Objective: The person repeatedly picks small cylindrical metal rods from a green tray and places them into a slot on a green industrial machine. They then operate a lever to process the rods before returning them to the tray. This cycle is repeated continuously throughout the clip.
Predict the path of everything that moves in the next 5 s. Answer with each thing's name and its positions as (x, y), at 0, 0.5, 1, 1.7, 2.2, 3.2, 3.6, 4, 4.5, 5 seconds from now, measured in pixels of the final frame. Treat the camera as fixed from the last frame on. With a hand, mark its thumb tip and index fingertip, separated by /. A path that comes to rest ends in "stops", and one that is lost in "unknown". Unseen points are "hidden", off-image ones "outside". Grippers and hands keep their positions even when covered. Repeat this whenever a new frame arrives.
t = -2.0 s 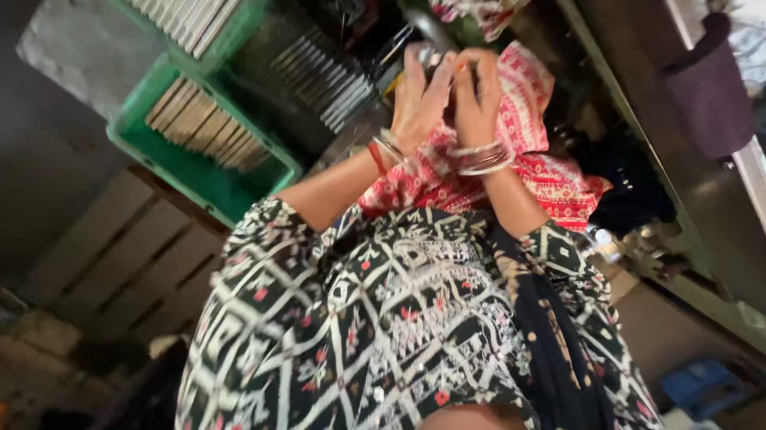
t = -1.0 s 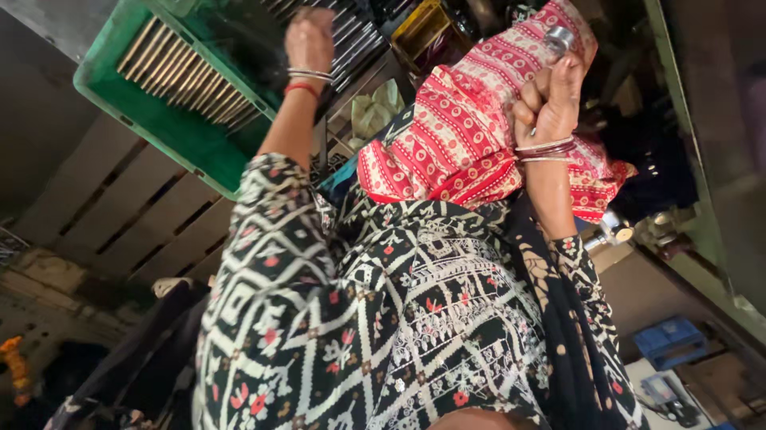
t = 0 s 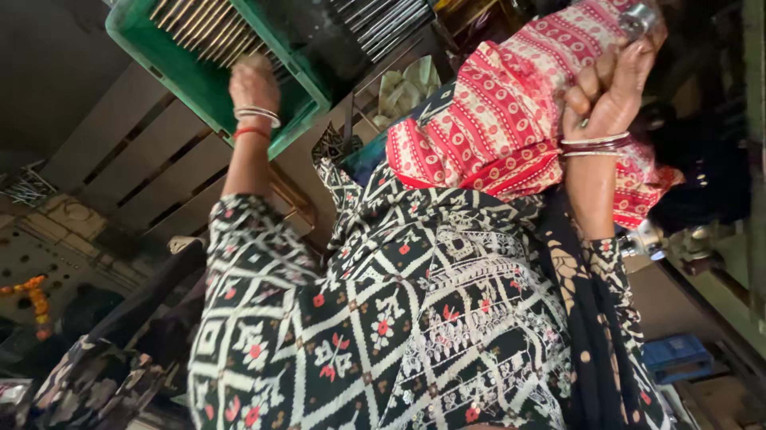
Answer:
round metal clamp collar with pin: (638, 19) (627, 28) (633, 37) (657, 42) (617, 104) outside outside outside outside outside
cylindrical steel rod: hidden (254, 72) outside (585, 106) (580, 75) hidden hidden outside outside outside
left hand: (264, 61)/(264, 55) (275, 65)/(263, 42) outside (649, 71)/(670, 39) (659, 123)/(658, 86) outside unknown
right hand: (638, 51)/(626, 52) (631, 54)/(614, 54) (622, 65)/(611, 87) (670, 81)/(655, 78) (622, 108)/(608, 132) outside outside outside outside outside

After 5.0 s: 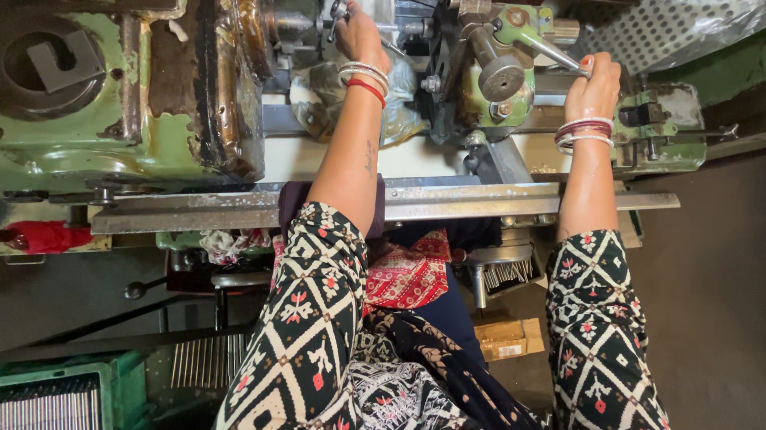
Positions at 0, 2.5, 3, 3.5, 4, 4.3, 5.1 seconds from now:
round metal clamp collar with pin: (321, 24) hidden hidden (347, 63) (146, 329) (181, 333) (220, 323)
cylindrical steel rod: (373, 26) hidden hidden hidden hidden hidden (208, 347)
right hand: (589, 55)/(591, 58) (579, 93)/(579, 70) (753, 186)/(756, 170) (580, 244)/(585, 240) (283, 309)/(286, 302) (209, 304)/(216, 315) (227, 287)/(230, 286)

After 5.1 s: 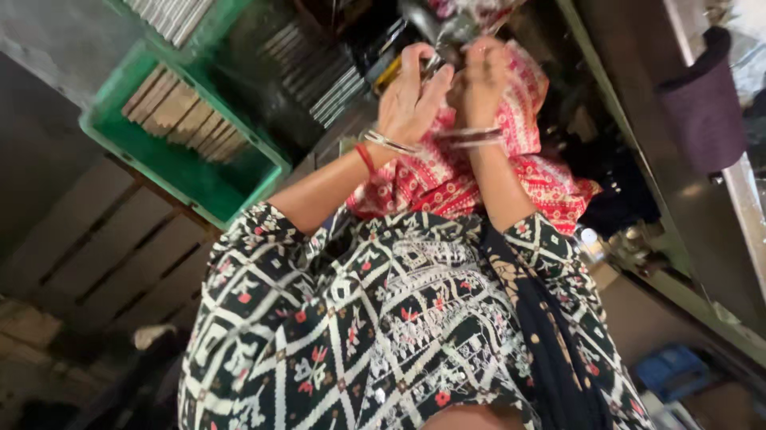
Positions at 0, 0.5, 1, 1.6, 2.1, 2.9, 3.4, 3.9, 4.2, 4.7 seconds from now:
round metal clamp collar with pin: (433, 62) (490, 57) (510, 51) (499, 55) (492, 54) (479, 51) (474, 54) (447, 92) (417, 162) (497, 106)
cylindrical steel rod: (402, 70) (323, 71) hidden hidden hidden hidden hidden hidden hidden hidden
cylindrical steel rod: hidden hidden hidden hidden (234, 148) (390, 46) (445, 102) (428, 109) (414, 114) (616, 71)
left hand: (436, 71)/(422, 55) (336, 60)/(338, 56) (212, 115)/(208, 118) (250, 135)/(250, 132) (266, 132)/(256, 128) (394, 53)/(399, 40) (475, 73)/(481, 45) (468, 106)/(465, 78) (462, 163)/(457, 152) (551, 98)/(503, 101)
right hand: (480, 38)/(478, 41) (499, 74)/(496, 81) (515, 71)/(507, 77) (505, 72)/(497, 77) (498, 72)/(495, 79) (493, 70)/(482, 76) (500, 72)/(493, 70) (461, 93)/(452, 111) (416, 141)/(415, 168) (602, 200)/(597, 194)

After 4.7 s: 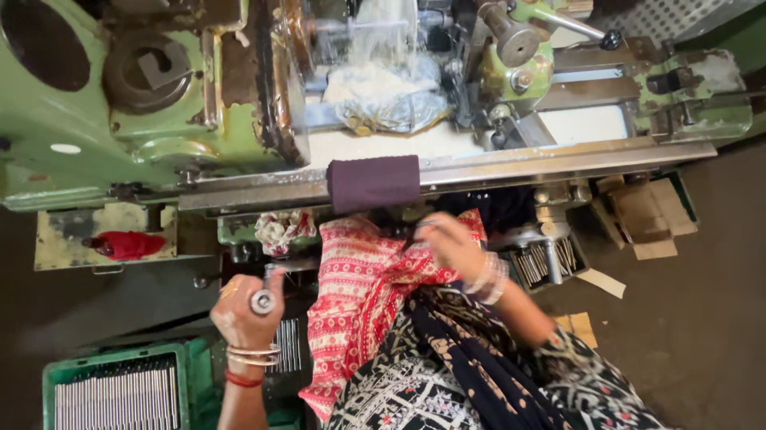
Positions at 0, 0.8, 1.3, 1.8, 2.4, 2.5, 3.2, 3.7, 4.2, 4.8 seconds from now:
steel lever with black knob: (577, 25) (578, 14) (567, 14) (571, 14) (572, 11) (572, 11) (574, 12) (577, 10) (578, 6) (566, 20)
round metal clamp collar with pin: (333, 27) (333, 27) (333, 27) (333, 27) (333, 27) (333, 27) (360, 35) (367, 46) hidden hidden
round metal clamp collar with pin: (262, 302) (385, 13) (374, 14) (374, 11) (374, 8) (375, 8) (374, 26) (371, 24) (364, 19) (357, 23)
cylindrical steel rod: (386, 27) (399, 17) (406, 18) (399, 17) (399, 16) (400, 15) (402, 34) (402, 43) (396, 34) (394, 37)
cylindrical steel rod: (327, 202) (414, 42) (405, 36) (406, 29) (410, 29) (410, 29) (406, 36) (405, 31) (395, 19) (392, 22)
left hand: (287, 264)/(265, 295) outside/(411, 7) outside outside outside outside outside/(383, 12) outside/(384, 1) outside outside
right hand: (428, 234)/(425, 234) (619, 16)/(617, 6) (601, 35)/(601, 20) (603, 33)/(602, 18) (605, 32)/(604, 15) (606, 32)/(603, 17) (605, 21)/(606, 16) (607, 19)/(608, 14) (610, 11)/(608, 11) (598, 43)/(599, 34)

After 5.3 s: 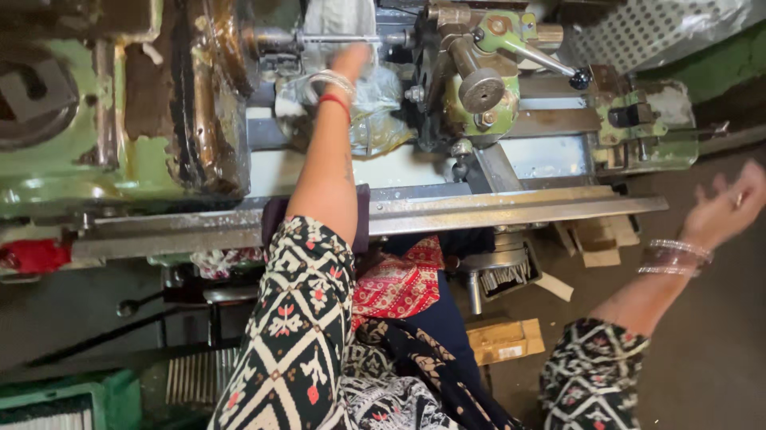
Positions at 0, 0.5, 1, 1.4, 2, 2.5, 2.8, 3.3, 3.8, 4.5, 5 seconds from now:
round metal clamp collar with pin: hidden (332, 74) (123, 366) (160, 375) (154, 378) (211, 329) (217, 316) (231, 299) (230, 309) (187, 343) (187, 371)
cylindrical steel rod: hidden hidden hidden hidden (158, 399) (185, 400) hidden hidden hidden hidden hidden
cylindrical steel rod: hidden hidden hidden hidden hidden hidden hidden outside outside (202, 374) hidden
left hand: (365, 40)/(361, 45) (336, 91)/(310, 61) (132, 350)/(113, 356) (158, 382)/(134, 385) (168, 369)/(163, 365) (175, 388)/(171, 381) (143, 418)/(130, 405) outside outside (198, 356)/(181, 333) (213, 365)/(196, 365)
right hand: (731, 181)/(742, 160) (564, 225)/(559, 223) (268, 316)/(270, 311) (173, 351)/(176, 357) (167, 364)/(172, 362) (229, 317)/(237, 321) (235, 310)/(240, 311) (253, 296)/(257, 298) (248, 304)/(254, 303) (197, 337)/(198, 349) (227, 337)/(235, 350)

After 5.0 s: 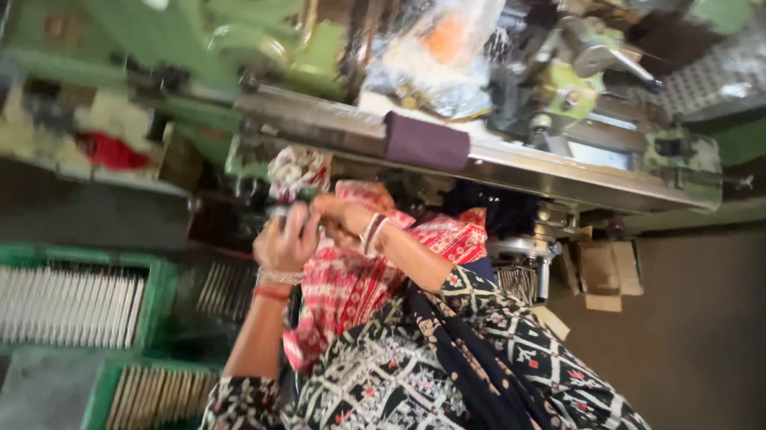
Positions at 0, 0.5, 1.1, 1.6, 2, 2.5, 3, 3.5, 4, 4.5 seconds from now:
steel lever with black knob: (631, 64) (631, 64) (631, 64) (631, 64) (631, 64) (633, 47) (629, 45) stops
round metal clamp collar with pin: (283, 219) (314, 263) (306, 205) (439, 119) outside (454, 6) outside outside stops
cylindrical steel rod: hidden hidden hidden (401, 75) (484, 18) (478, 37) (472, 26) (476, 27) (474, 22) (478, 21)
left hand: (313, 214)/(301, 208) (329, 242)/(313, 247) (322, 181)/(302, 199) (465, 94)/(434, 100) outside outside/(468, 2) outside/(451, 1) outside outside outside
right hand: (320, 204)/(323, 218) (316, 250)/(341, 273) (488, 203)/(479, 207) (671, 149)/(662, 152) (712, 53)/(713, 48) (644, 86)/(646, 72) (640, 85)/(643, 69) (641, 83)/(643, 69) (642, 75)/(644, 67) (640, 76)/(640, 72)

